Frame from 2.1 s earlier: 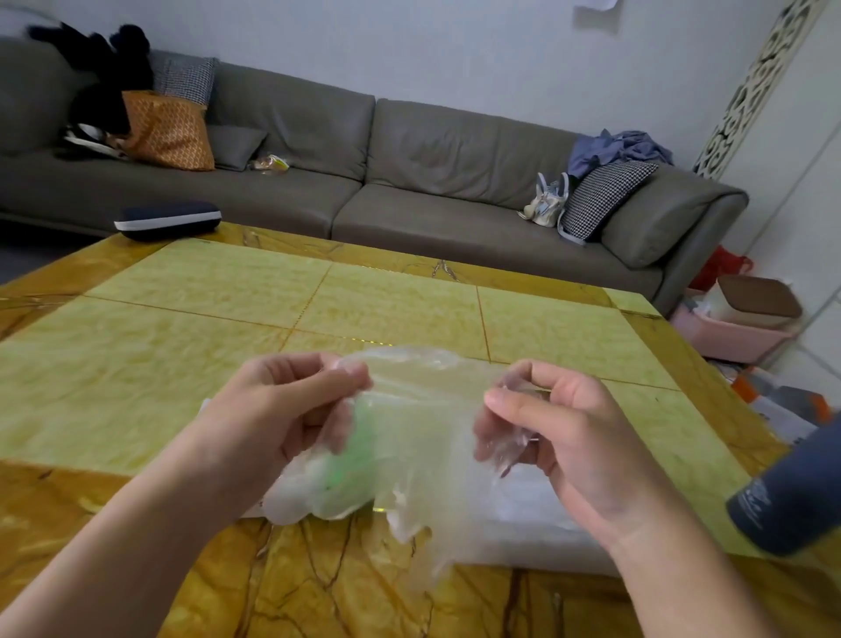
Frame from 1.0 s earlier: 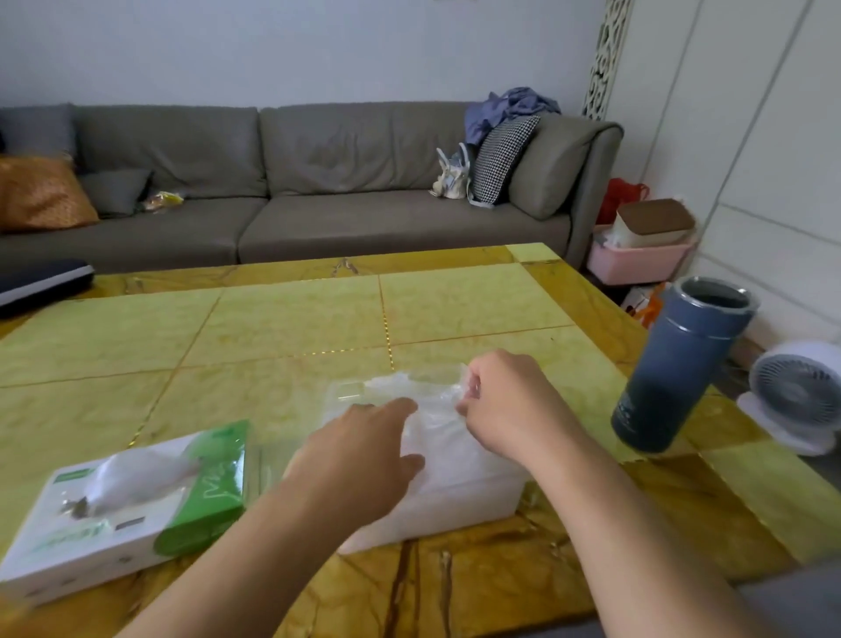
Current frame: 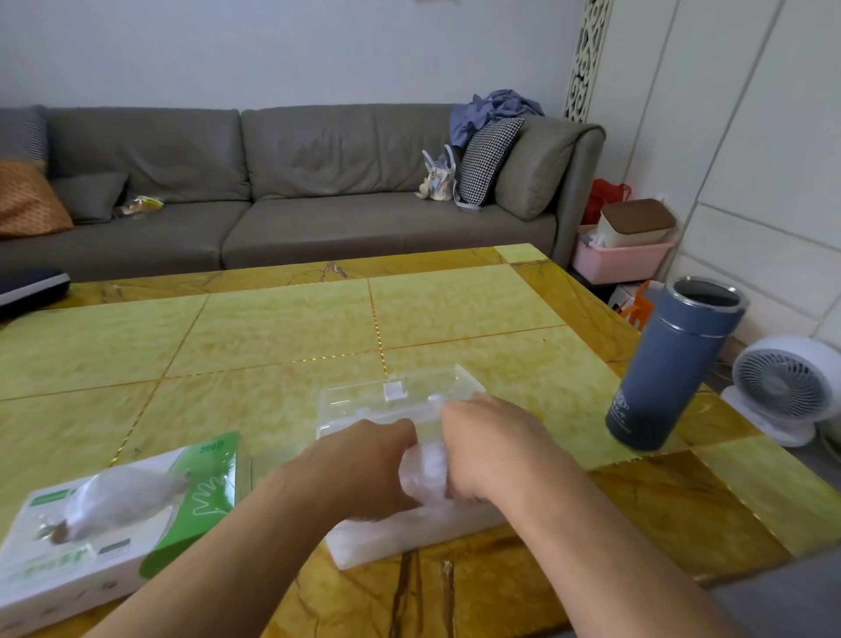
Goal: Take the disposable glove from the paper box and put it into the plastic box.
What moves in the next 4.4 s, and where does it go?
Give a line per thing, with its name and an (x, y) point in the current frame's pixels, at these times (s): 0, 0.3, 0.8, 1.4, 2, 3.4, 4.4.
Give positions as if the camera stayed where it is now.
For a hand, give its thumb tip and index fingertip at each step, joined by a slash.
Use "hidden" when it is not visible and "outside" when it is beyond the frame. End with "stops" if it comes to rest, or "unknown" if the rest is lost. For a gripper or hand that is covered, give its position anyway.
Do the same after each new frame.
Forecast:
clear disposable glove: (424, 471) (407, 469) (404, 474) (366, 485) (337, 470) hidden hidden
clear disposable glove: (121, 499) (121, 499) (121, 499) (121, 499) hidden (138, 428) (205, 478)
left hand: (420, 494)/(411, 446) (404, 493)/(410, 436) (385, 482)/(400, 436) (312, 498)/(354, 410) (214, 433)/(273, 420) (81, 423)/(76, 443) (96, 426)/(144, 408)
right hand: (465, 472)/(457, 449) (440, 490)/(441, 458) (443, 493)/(438, 462) (397, 502)/(402, 425) (428, 454)/(391, 427) (82, 446)/(141, 435) (263, 398)/(260, 387)

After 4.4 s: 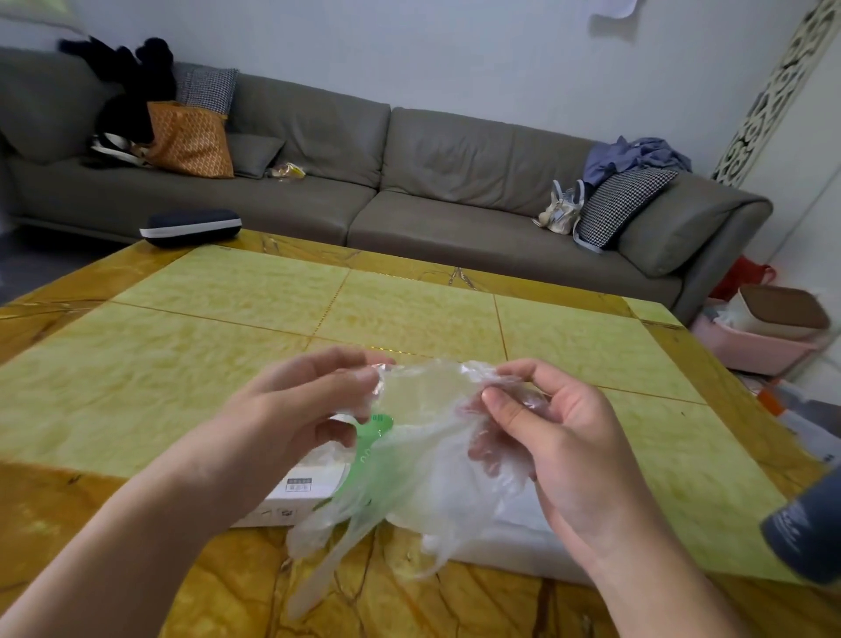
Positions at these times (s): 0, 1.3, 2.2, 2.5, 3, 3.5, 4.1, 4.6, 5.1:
clear disposable glove: (414, 454) (463, 442) (569, 478) (559, 484) (543, 482) (517, 499) (525, 501) (529, 510) (536, 505)
left hand: (379, 384)/(396, 377) (397, 379)/(403, 400) (584, 453)/(590, 417) (571, 494)/(544, 450) (562, 520)/(545, 465) (486, 510)/(530, 461) (524, 509)/(532, 475) (486, 512)/(514, 444) (494, 505)/(489, 489)
right hand: (489, 399)/(490, 388) (531, 399)/(531, 410) (591, 435)/(600, 457) (590, 436)/(617, 462) (583, 456)/(574, 446) (545, 539)/(538, 488) (552, 536)/(535, 488) (587, 535)/(560, 482) (588, 537)/(574, 525)

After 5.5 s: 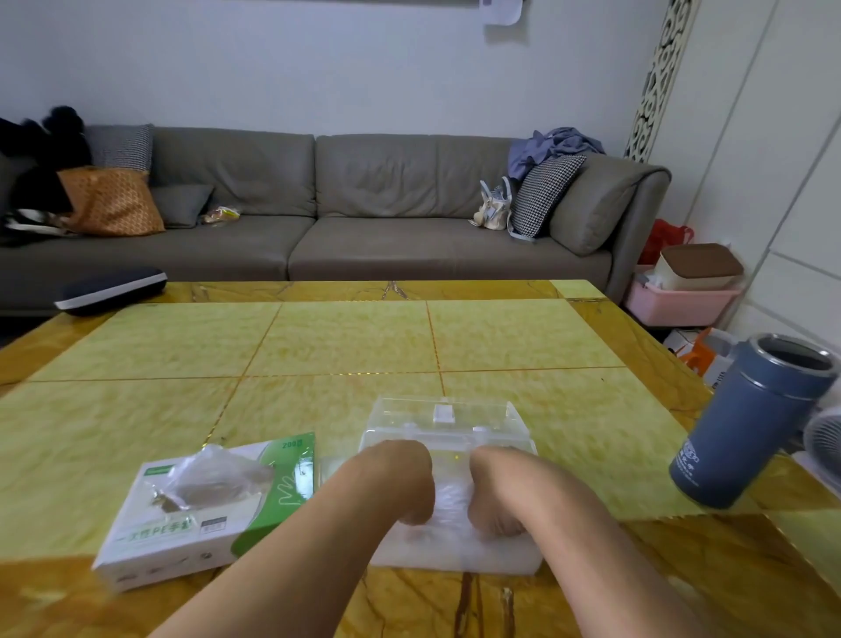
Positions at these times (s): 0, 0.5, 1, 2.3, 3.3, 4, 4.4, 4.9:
clear disposable glove: (451, 497) (407, 476) hidden hidden hidden hidden hidden hidden
clear disposable glove: (214, 475) (214, 475) (228, 417) (337, 463) (364, 473) (428, 447) (460, 452) (464, 477)
left hand: (405, 502)/(407, 492) (313, 418)/(337, 390) (175, 389)/(186, 400) (251, 408)/(253, 428) (271, 433)/(287, 447) (287, 398)/(293, 387) (454, 459)/(454, 427) (458, 503)/(452, 461)
right hand: (493, 513)/(487, 508) (482, 458)/(458, 463) (396, 455)/(356, 457) (366, 420)/(365, 430) (368, 421)/(356, 418) (496, 391)/(489, 401) (495, 426)/(504, 448) (516, 443)/(518, 417)

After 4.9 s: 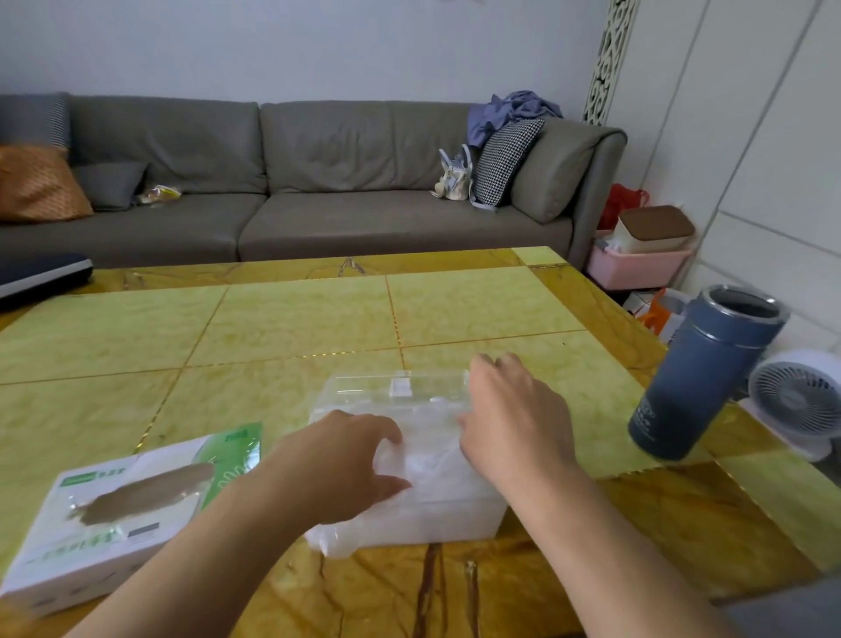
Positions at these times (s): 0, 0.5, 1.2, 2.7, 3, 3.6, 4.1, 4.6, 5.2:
clear disposable glove: (423, 454) (403, 463) (396, 471) (422, 453) (422, 453) hidden hidden hidden hidden
clear disposable glove: hidden hidden hidden hidden hidden (153, 485) (105, 437) (119, 444) (205, 485)
left hand: (415, 482)/(409, 439) (376, 487)/(405, 446) (346, 477)/(348, 464) (150, 496)/(184, 498) (173, 510)/(175, 537) (142, 454)/(134, 454) (99, 406)/(93, 441) (109, 423)/(119, 402) (174, 435)/(204, 414)
right hand: (474, 414)/(475, 388) (419, 476)/(424, 436) (409, 492)/(391, 453) (276, 518)/(223, 469) (224, 574)/(225, 555) outside/(223, 570) outside/(215, 567) (93, 528)/(118, 451) (241, 426)/(242, 410)

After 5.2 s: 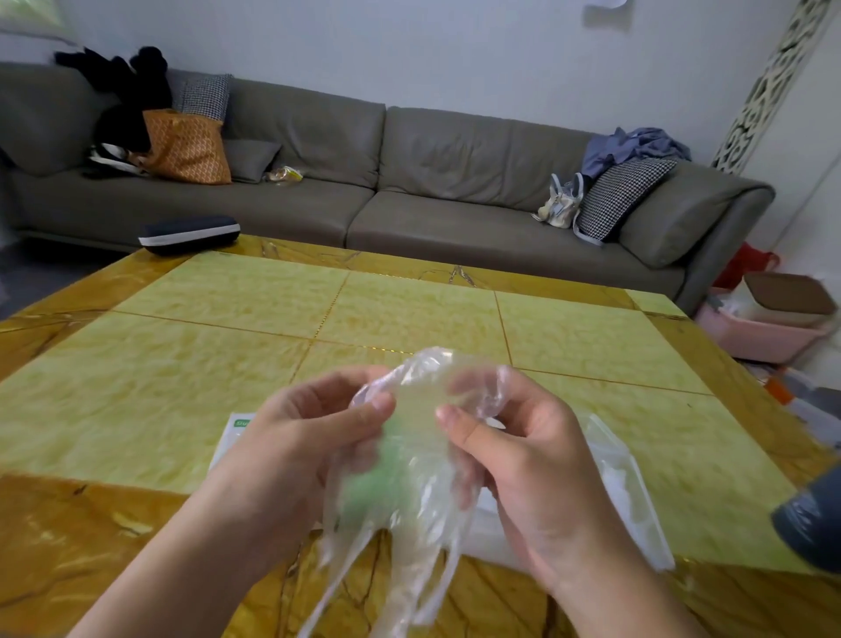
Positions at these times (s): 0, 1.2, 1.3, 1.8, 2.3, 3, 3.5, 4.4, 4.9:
clear disposable glove: (407, 467) (439, 412) (439, 405) (462, 410) (566, 479) (613, 489) (584, 500) (584, 514) (587, 510)
left hand: (396, 414)/(402, 398) (363, 364)/(365, 369) (357, 363)/(359, 366) (367, 369)/(369, 374) (500, 362)/(486, 333) (558, 515)/(552, 459) (539, 532)/(551, 477) (482, 492)/(495, 460) (496, 487)/(506, 486)
right hand: (440, 419)/(446, 405) (472, 451)/(468, 458) (470, 475)/(489, 488) (500, 503)/(500, 468) (606, 412)/(611, 428) (612, 454)/(631, 442) (585, 533)/(576, 486) (605, 537)/(570, 505) (617, 529)/(560, 485)

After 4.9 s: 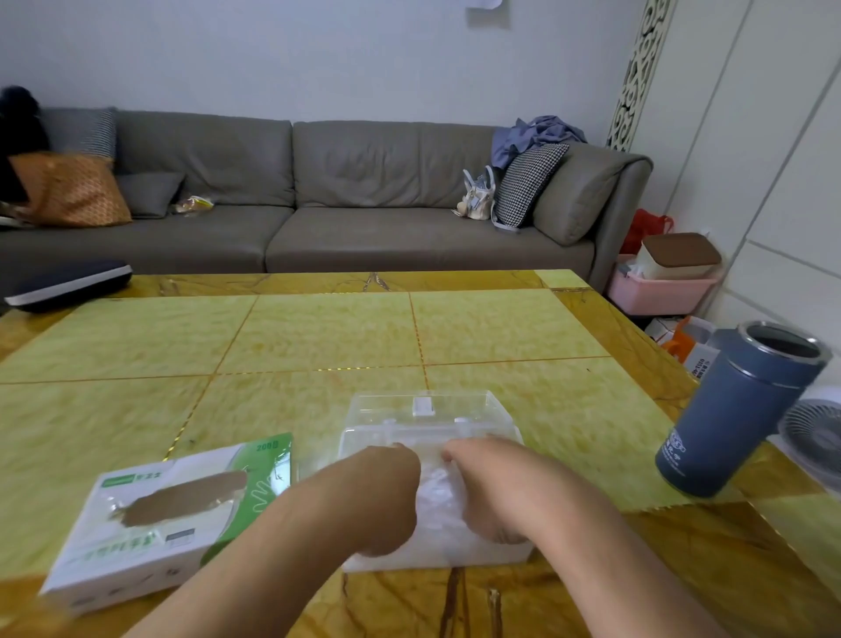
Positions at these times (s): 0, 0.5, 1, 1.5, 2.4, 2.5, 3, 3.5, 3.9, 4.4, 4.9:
clear disposable glove: (438, 497) (321, 489) (321, 489) hidden hidden hidden hidden hidden hidden hidden hidden
clear disposable glove: hidden hidden hidden (180, 491) (200, 447) (235, 460) (271, 486) (307, 452) (315, 458) (322, 462) (296, 453)
clear disposable glove: hidden hidden hidden (130, 502) (104, 498) (136, 511) (144, 532) (166, 519) (77, 578) stops
left hand: (381, 490)/(396, 487) (252, 464)/(275, 451) (204, 522)/(207, 545) (164, 450)/(159, 448) (183, 414)/(198, 419) (213, 434)/(218, 435) (222, 441)/(229, 459) (186, 457)/(187, 418) (218, 383)/(277, 400) (253, 440)/(276, 417) (234, 415)/(233, 376)
right hand: (499, 505)/(455, 473) (407, 471)/(362, 432) outside/(252, 562) (266, 630)/(249, 537) (196, 471)/(222, 447) (233, 426)/(264, 451) (224, 441)/(282, 463) (340, 403)/(312, 383) (344, 413)/(323, 377) (362, 402)/(347, 414) (314, 464)/(313, 453)

